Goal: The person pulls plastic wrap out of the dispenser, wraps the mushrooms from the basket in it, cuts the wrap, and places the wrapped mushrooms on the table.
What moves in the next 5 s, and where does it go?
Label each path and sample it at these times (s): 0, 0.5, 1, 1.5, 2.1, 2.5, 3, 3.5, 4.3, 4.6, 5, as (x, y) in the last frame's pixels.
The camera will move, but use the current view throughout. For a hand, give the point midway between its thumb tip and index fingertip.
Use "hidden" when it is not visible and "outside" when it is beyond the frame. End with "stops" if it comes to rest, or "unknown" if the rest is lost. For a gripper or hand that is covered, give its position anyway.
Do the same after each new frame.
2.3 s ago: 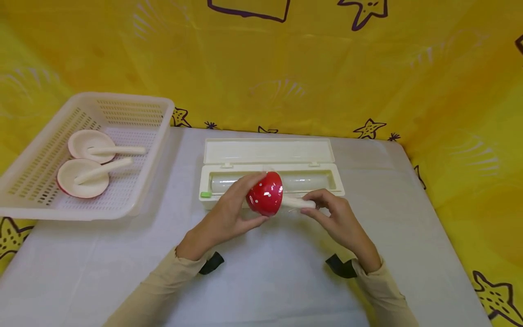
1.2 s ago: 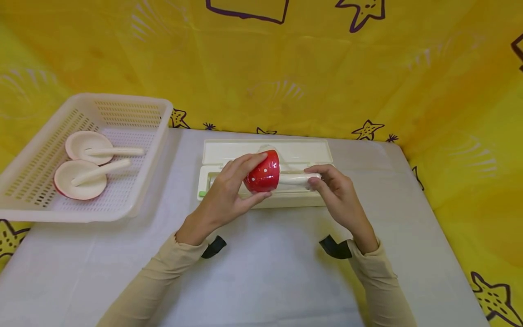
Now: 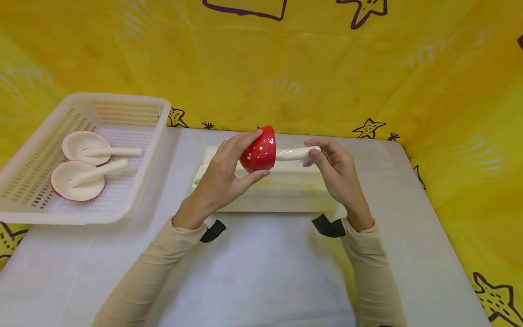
red toy mushroom with white stem: (266, 151) (262, 146) (261, 138) (258, 155) (252, 210) (250, 241) (250, 263) stops
white plastic wrap dispenser: (266, 182) (267, 190) (269, 192) (270, 199) (266, 197) stops
clear plastic wrap sheet: (277, 164) (273, 162) (273, 155) (273, 173) (265, 215) (263, 245) (263, 256) (262, 257) (261, 255) (258, 255) (254, 258)
left hand: (261, 154) (257, 149) (256, 142) (252, 156) (244, 210) (243, 242) (244, 268) (241, 267) (235, 250) (230, 247) (219, 239)
right hand: (305, 148) (303, 142) (306, 133) (308, 151) (297, 213) (290, 247) (283, 282) (277, 281) (276, 278) (277, 273) (274, 266)

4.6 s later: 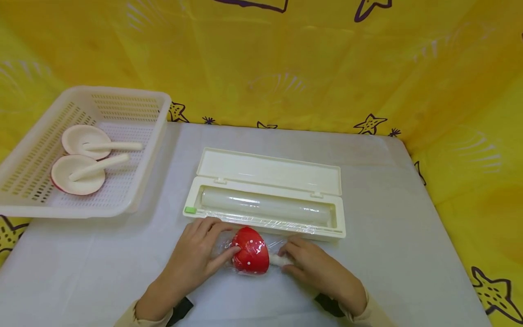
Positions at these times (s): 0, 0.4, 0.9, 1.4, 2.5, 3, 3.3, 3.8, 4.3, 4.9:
red toy mushroom with white stem: (254, 253) (253, 256) (240, 299) stops
clear plastic wrap sheet: (261, 249) (258, 252) (253, 271) stops
left hand: (232, 242) (220, 234) (195, 209) stops
right hand: (278, 267) (276, 261) (235, 220) (196, 212) (200, 215) (209, 217) (234, 221) (289, 230) (304, 233) (330, 237)

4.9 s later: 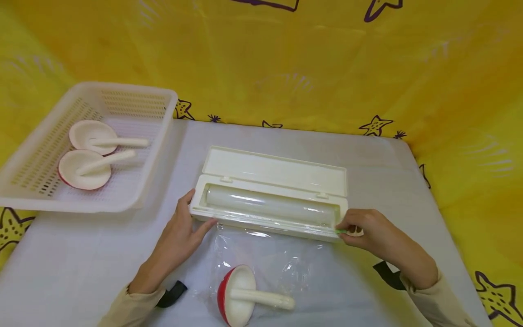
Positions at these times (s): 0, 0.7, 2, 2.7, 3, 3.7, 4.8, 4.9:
red toy mushroom with white stem: (244, 296) (244, 296) (247, 300) (261, 252) (263, 249) (262, 242) (259, 219) (259, 219)
white plastic wrap dispenser: (271, 193) (274, 171) stops
clear plastic wrap sheet: (259, 269) (263, 267) (252, 291) (265, 254) (267, 251) (266, 244) (265, 222) (265, 222)
left hand: (200, 208) (207, 231) (225, 278) (248, 243) (251, 238) (251, 227) (251, 215) (252, 220)
right hand: (335, 237) (317, 259) (270, 309) (282, 257) (284, 252) (283, 242) (280, 222) (280, 222)

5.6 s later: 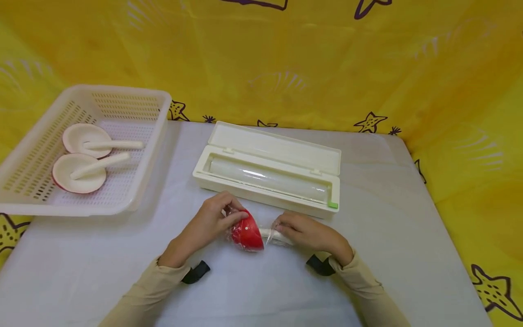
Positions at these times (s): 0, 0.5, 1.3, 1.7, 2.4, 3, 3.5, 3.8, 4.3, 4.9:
left hand: (241, 217) (243, 212) (244, 216) (242, 219) (238, 219) (236, 213) (244, 223) (241, 210) (241, 212) (241, 204)
right hand: (273, 232) (260, 227) (269, 222) (261, 228) (257, 238) (259, 227) (259, 224) stops

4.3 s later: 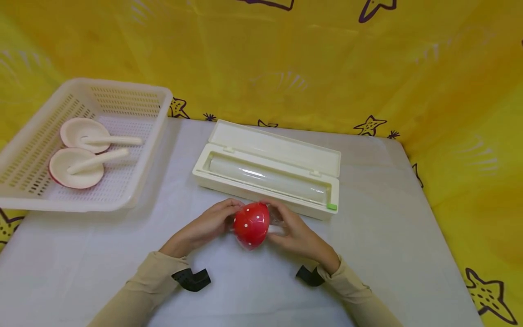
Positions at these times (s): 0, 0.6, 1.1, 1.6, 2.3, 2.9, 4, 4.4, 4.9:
red toy mushroom with white stem: (253, 224) (256, 227) (255, 237) (256, 238) (320, 229) (375, 200) (373, 185) stops
clear plastic wrap sheet: (253, 225) (256, 227) (255, 237) (256, 238) (320, 230) (375, 200) (371, 185) stops
left hand: (240, 212) (241, 203) (246, 234) (235, 218) (220, 185) (224, 184) stops
right hand: (259, 220) (261, 221) (259, 230) (261, 231) (325, 222) (382, 198) (382, 187) (386, 190) (347, 195)

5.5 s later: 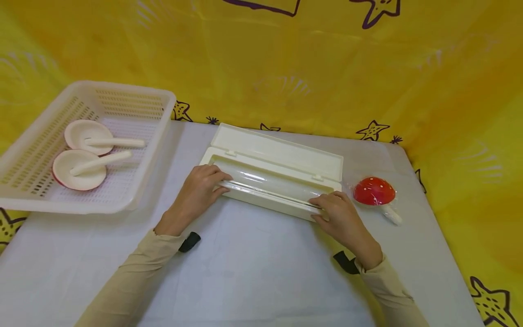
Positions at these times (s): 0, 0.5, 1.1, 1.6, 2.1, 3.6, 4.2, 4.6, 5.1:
white plastic wrap dispenser: (271, 174) (273, 163) (263, 147) (261, 142) stops
clear plastic wrap sheet: hidden hidden hidden hidden (263, 151) (265, 137) stops
left hand: (226, 186) (225, 182) (223, 165) (223, 156) (225, 152) (219, 129) stops
right hand: (309, 212) (311, 201) (302, 172) (300, 164) (296, 160) (308, 135) stops

